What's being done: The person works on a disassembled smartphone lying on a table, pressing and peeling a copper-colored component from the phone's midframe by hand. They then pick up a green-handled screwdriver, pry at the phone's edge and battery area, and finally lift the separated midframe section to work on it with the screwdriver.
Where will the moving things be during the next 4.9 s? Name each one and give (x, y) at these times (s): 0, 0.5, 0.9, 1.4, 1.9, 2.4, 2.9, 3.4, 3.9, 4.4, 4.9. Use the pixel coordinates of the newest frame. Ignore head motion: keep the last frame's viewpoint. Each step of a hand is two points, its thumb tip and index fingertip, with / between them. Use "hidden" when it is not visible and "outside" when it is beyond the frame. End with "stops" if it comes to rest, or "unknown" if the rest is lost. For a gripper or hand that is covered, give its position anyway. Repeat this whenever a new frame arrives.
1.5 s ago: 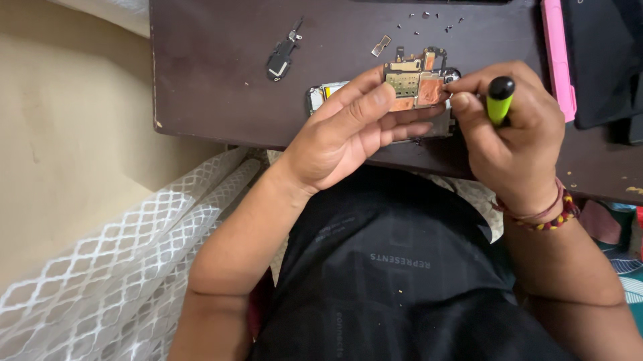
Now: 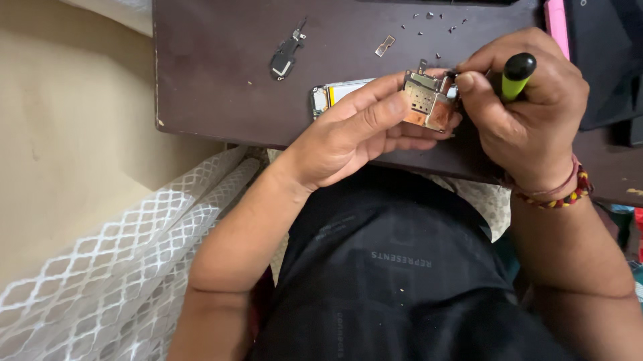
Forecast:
phone circuit board with copper shielding: (430, 99) (428, 101) (429, 100) (430, 99) (430, 101) (432, 102) (434, 102) (434, 103) (434, 104) (431, 105) (437, 112)
green-handled screwdriver with black cap: (515, 79) (504, 91) (505, 92) (519, 80) (510, 77) (511, 67) (521, 59) (516, 65) (510, 62) (501, 78) (516, 45)
left hand: (396, 99)/(435, 83) (394, 99)/(433, 87) (394, 98)/(433, 86) (392, 97)/(434, 88) (399, 100)/(435, 86) (400, 102)/(436, 92) (405, 105)/(437, 88) (405, 108)/(436, 85) (407, 111)/(437, 87) (411, 114)/(439, 82) (417, 124)/(447, 100)
right hand: (478, 75)/(476, 79) (470, 80)/(467, 79) (473, 82)/(467, 77) (477, 78)/(470, 67) (466, 77)/(467, 75) (472, 71)/(466, 78) (475, 67)/(469, 75) (472, 73)/(468, 75) (471, 75)/(468, 79) (466, 74)/(467, 76) (470, 83)/(464, 86)

